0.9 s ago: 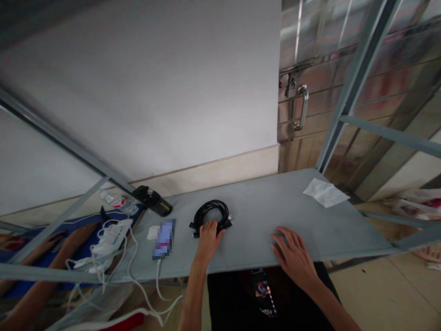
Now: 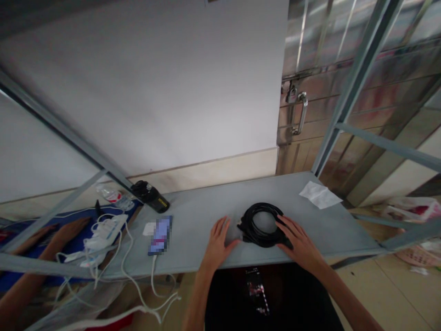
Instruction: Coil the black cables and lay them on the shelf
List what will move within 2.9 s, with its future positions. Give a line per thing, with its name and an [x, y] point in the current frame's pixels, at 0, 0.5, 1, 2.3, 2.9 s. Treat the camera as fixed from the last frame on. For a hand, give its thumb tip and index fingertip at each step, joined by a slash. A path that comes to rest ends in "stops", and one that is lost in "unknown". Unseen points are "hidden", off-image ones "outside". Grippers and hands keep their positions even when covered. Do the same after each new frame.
left hand: [237, 240]/[231, 219] [220, 232]/[214, 219] [223, 232]/[215, 219] [221, 231]/[212, 219] [220, 230]/[212, 219]

